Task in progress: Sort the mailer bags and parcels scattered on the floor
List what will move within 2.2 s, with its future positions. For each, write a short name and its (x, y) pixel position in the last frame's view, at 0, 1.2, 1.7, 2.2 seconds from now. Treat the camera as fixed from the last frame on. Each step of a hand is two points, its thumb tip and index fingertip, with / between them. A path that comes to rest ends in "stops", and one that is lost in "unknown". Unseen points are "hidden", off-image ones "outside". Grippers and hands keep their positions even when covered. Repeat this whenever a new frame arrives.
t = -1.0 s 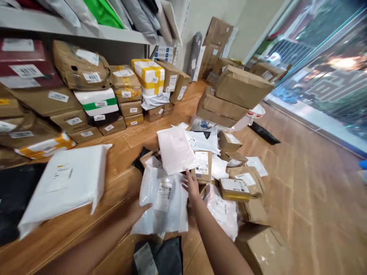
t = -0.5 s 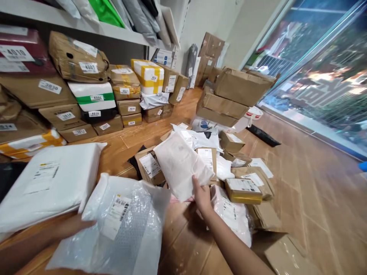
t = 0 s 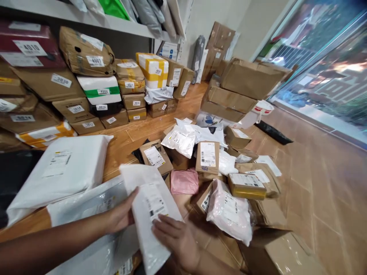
flat white mailer: (150, 214) (130, 197) (130, 203) hidden
large pale blue-grey mailer: (208, 134) hidden hidden (150, 218)

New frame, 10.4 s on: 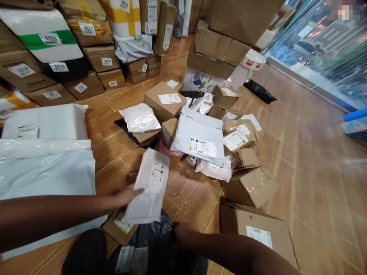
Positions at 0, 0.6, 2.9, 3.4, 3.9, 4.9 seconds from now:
flat white mailer: hidden (131, 183) hidden hidden hidden (190, 186)
dark grey plastic mailer: (146, 244) (176, 213) (154, 186) (154, 186) (154, 187) (156, 195)
medium light grey mailer: (199, 136) (199, 136) (153, 155) (129, 145) stops
small shiny white bag: (139, 118) (139, 118) (139, 118) (139, 118) (138, 119) (163, 159)
right hand: (172, 247)/(178, 238) (182, 193)/(186, 189) (162, 169)/(166, 170) (156, 148)/(159, 146) (147, 125)/(153, 123) (194, 176)/(195, 176)

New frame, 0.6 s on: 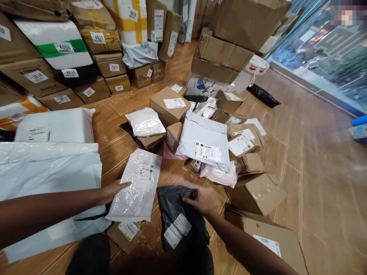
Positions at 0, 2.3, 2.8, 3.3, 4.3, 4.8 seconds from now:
flat white mailer: (136, 186) hidden hidden hidden (195, 190) (201, 191)
dark grey plastic mailer: (181, 218) (159, 189) (159, 190) (159, 190) (161, 199) (184, 212)
medium light grey mailer: (204, 141) (160, 158) (141, 150) stops
small shiny white bag: (145, 121) (145, 121) (145, 121) (143, 122) (168, 162) (181, 175)
left hand: (134, 183)/(136, 183) (145, 184)/(140, 177) unknown
right hand: (186, 197)/(190, 193) (167, 173)/(171, 173) (162, 151)/(165, 149) (153, 128)/(158, 126) (200, 180)/(201, 180) (203, 179)/(204, 181)

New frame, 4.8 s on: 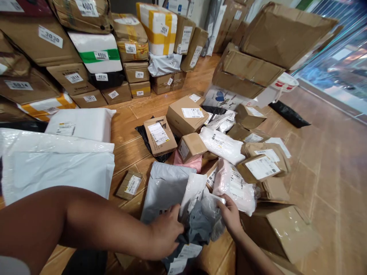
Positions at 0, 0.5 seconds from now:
dark grey plastic mailer: (192, 235) (185, 255)
left hand: (178, 246)/(180, 237) (174, 254)/(176, 244)

